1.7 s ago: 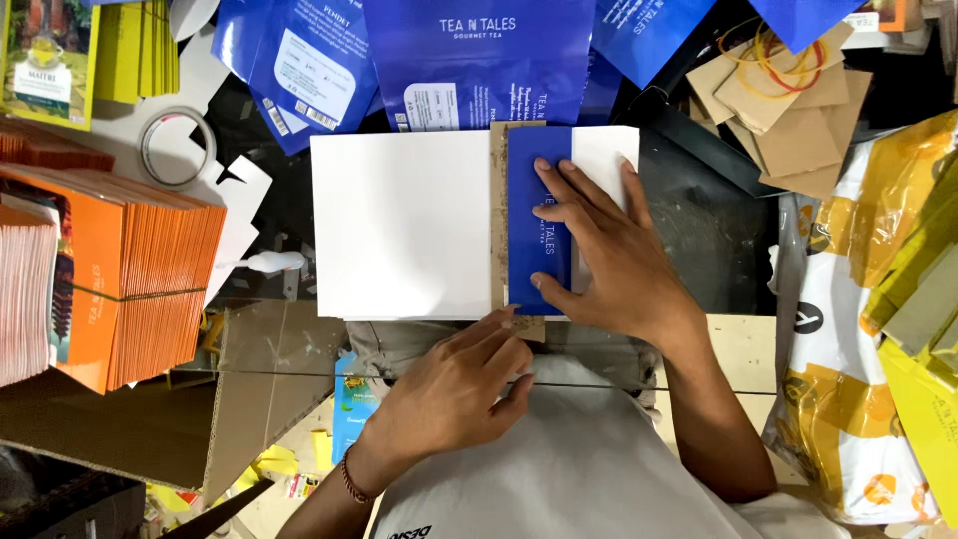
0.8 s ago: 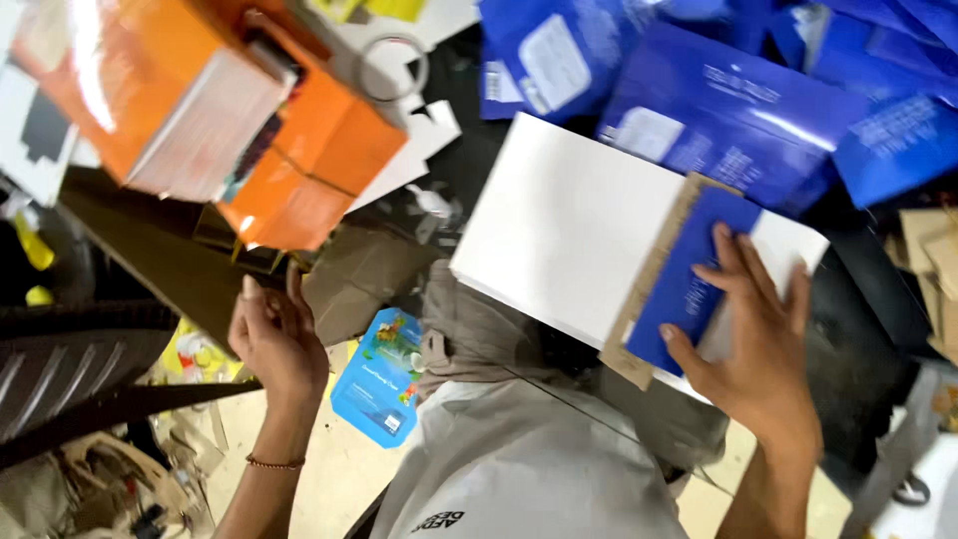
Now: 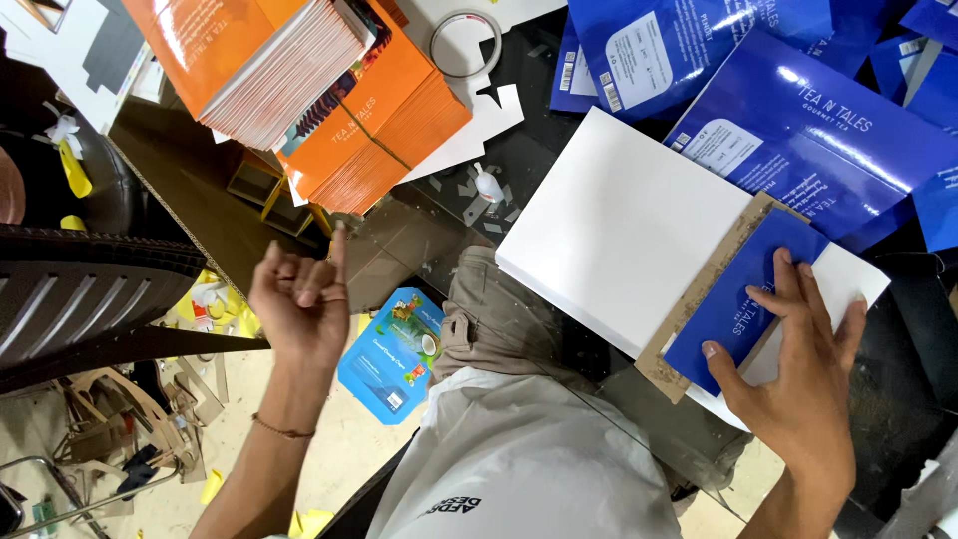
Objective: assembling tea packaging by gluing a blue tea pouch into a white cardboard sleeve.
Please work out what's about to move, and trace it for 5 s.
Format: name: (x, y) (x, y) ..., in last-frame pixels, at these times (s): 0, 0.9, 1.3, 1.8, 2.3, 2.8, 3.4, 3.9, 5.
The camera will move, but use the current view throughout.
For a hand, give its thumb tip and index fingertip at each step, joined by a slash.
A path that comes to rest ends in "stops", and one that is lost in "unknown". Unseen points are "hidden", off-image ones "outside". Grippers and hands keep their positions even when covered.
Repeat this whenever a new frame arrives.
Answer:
blue tea sleeve with white inside: (662, 264) (673, 258) (657, 261) (664, 254) (683, 251) (748, 278) (730, 279) (728, 281) (721, 280)
left hand: (283, 247)/(287, 282) (522, 209)/(520, 176) (495, 242)/(500, 218) (540, 265)/(523, 231) (545, 239)/(532, 275) (759, 229)/(753, 133) (749, 295)/(798, 247) (741, 297)/(793, 248) (748, 302)/(788, 260)
right hand: (710, 351)/(749, 300) (727, 359)/(763, 306) (714, 359)/(752, 303) (719, 354)/(754, 300) (726, 354)/(764, 300) stops

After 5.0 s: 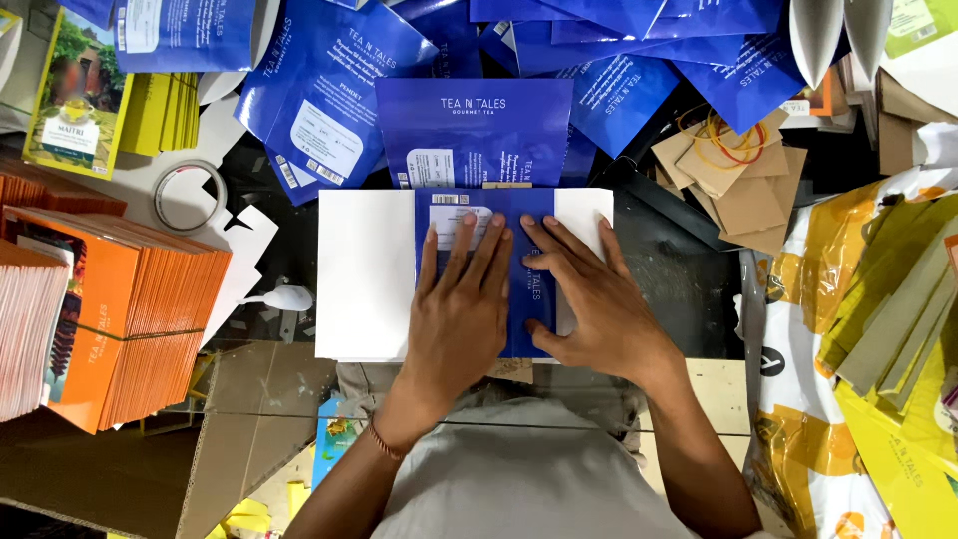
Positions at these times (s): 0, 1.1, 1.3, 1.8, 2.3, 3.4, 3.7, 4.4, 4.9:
blue tea sleeve with white inside: (484, 273) (485, 274) (484, 273) (484, 272) (485, 274) (460, 262) (262, 106) outside outside
brown cardboard strip: (510, 370) (510, 370) (510, 370) (510, 370) (510, 370) (510, 392) (498, 359) (548, 360) (546, 346)
left hand: (509, 277)/(513, 230) (511, 363)/(516, 313) (508, 307)/(517, 260) (509, 294)/(520, 245) (509, 406)/(518, 360) (442, 320)/(418, 306) (250, 209)/(192, 211) outside outside
right hand: (530, 323)/(527, 271) (527, 327)/(524, 272) (527, 327)/(523, 267) (526, 326)/(526, 266) (527, 325)/(527, 272) (516, 397)/(510, 417) (542, 416)/(541, 438) (548, 411)/(563, 438) (539, 395)/(552, 441)

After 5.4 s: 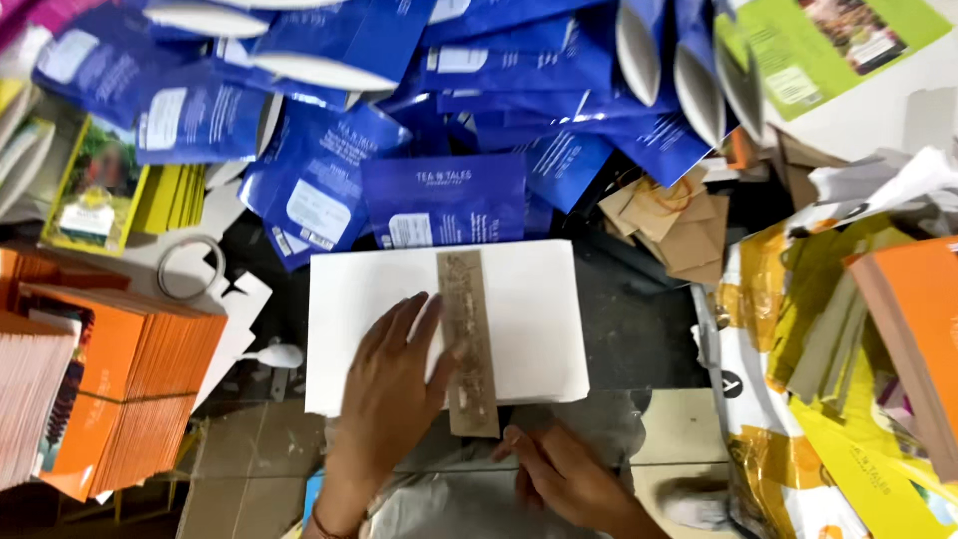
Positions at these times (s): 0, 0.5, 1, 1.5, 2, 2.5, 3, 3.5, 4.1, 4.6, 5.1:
blue tea sleeve with white inside: (443, 322) (443, 322) (443, 322) (446, 323) (422, 327) (418, 327) (416, 326) (412, 325) (411, 325) (407, 328) (405, 335)
left hand: (461, 346)/(444, 296) (486, 352)/(466, 295) (495, 353)/(478, 300) (493, 352)/(475, 298) (495, 348)/(477, 297) (480, 355)/(476, 294) (466, 352)/(463, 300) (478, 349)/(463, 300) (479, 351)/(465, 301) (467, 349)/(463, 305) (262, 368)/(208, 363)
right hand: (510, 427)/(494, 473) (551, 351)/(590, 297) (552, 351)/(586, 296) (567, 334)/(563, 294) (529, 328)/(511, 271) (493, 334)/(483, 283) (491, 334)/(481, 284) (489, 335)/(480, 282) (491, 336)/(480, 284) (501, 351)/(473, 290) (488, 370)/(478, 314)

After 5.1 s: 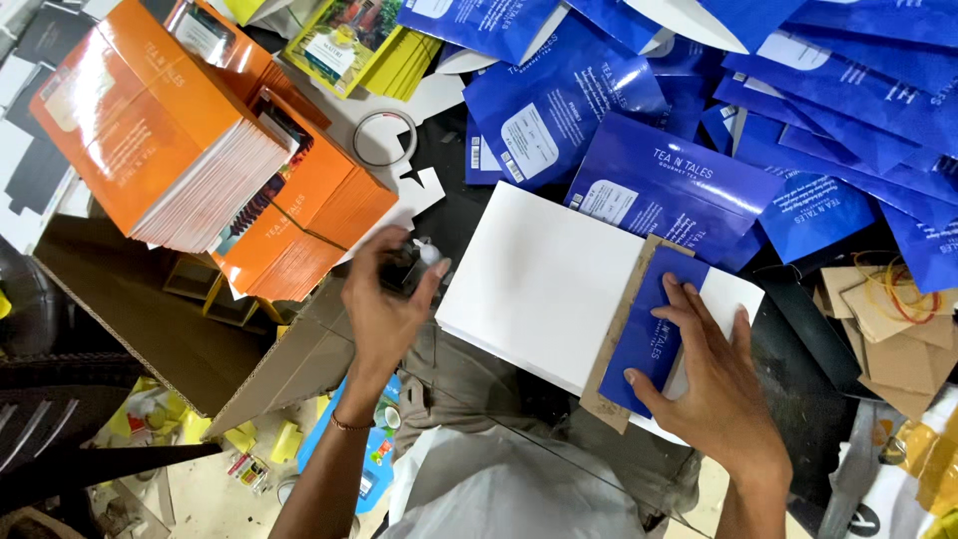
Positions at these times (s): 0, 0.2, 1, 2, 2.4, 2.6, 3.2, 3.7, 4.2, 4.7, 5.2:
small white glue bottle: (427, 253) (427, 254) (547, 346) (567, 322) (557, 349) (570, 320) (589, 291) (602, 273) (620, 232) (617, 235) (503, 221)
left hand: (435, 262)/(396, 234) (437, 269)/(427, 253) (579, 356)/(578, 339) (608, 336)/(603, 324) (598, 359)/(592, 353) (614, 332)/(606, 324) (635, 296)/(627, 289) (648, 276)/(636, 274) (665, 234)/(656, 229) (655, 237)/(648, 234) (504, 232)/(526, 207)
right hand: (631, 374)/(649, 316) (630, 377)/(655, 318) (633, 386)/(657, 341) (633, 383)/(655, 342) (632, 385)/(655, 341) (633, 387)/(655, 342) (635, 387)/(657, 342) (634, 389)/(658, 342) (637, 389)/(660, 342) (637, 387)/(660, 343) (645, 391)/(659, 335)

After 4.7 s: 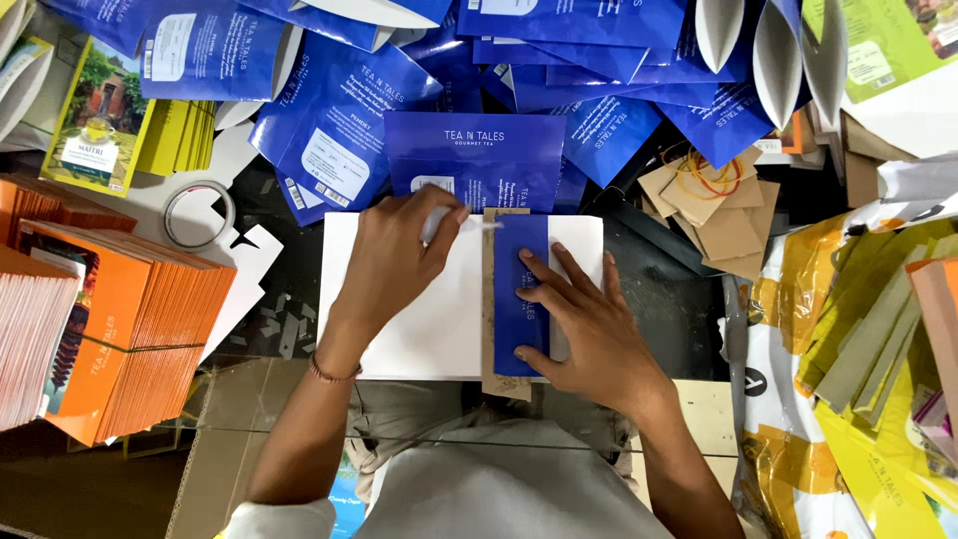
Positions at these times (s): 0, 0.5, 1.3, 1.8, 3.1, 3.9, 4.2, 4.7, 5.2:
small white glue bottle: (439, 223) (328, 253) (277, 300) (416, 254) (441, 267) (284, 304) (273, 312) stops
left hand: (461, 215)/(457, 213) (321, 268)/(333, 235) (296, 292)/(282, 280) (444, 256)/(433, 245) (460, 265)/(457, 258) (308, 318)/(305, 290) (287, 314)/(271, 310) (287, 322)/(255, 299) (293, 369)/(287, 372)

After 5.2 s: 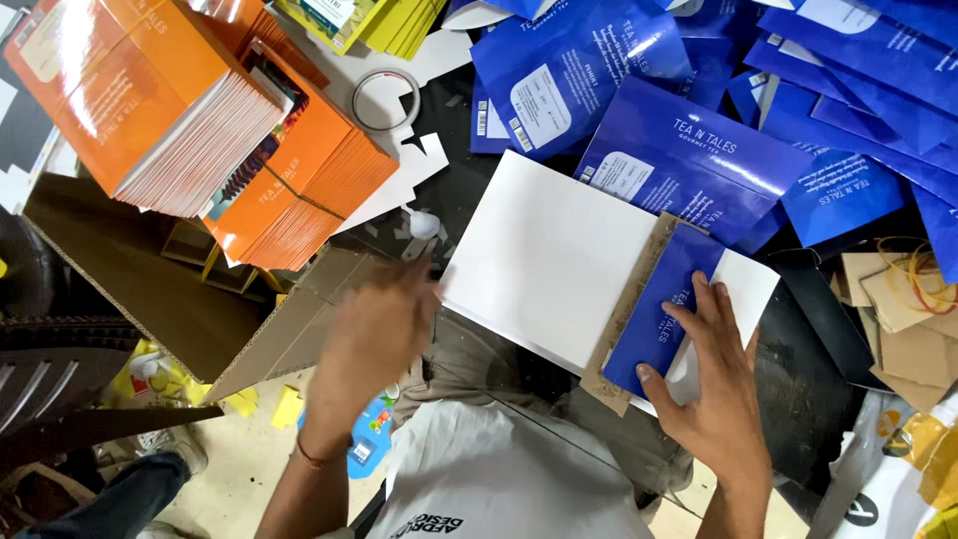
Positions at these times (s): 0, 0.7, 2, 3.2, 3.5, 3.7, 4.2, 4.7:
blue tea sleeve with white inside: (579, 273) (591, 267) (648, 303) (625, 285) (650, 299) (652, 300) (638, 295) (634, 296)
left hand: (434, 282)/(422, 281) (486, 275)/(467, 281) (679, 272)/(703, 207) (566, 259)/(583, 195) (631, 254)/(667, 227) (678, 291)/(698, 240) (658, 304)/(689, 258) (652, 306)/(687, 264)

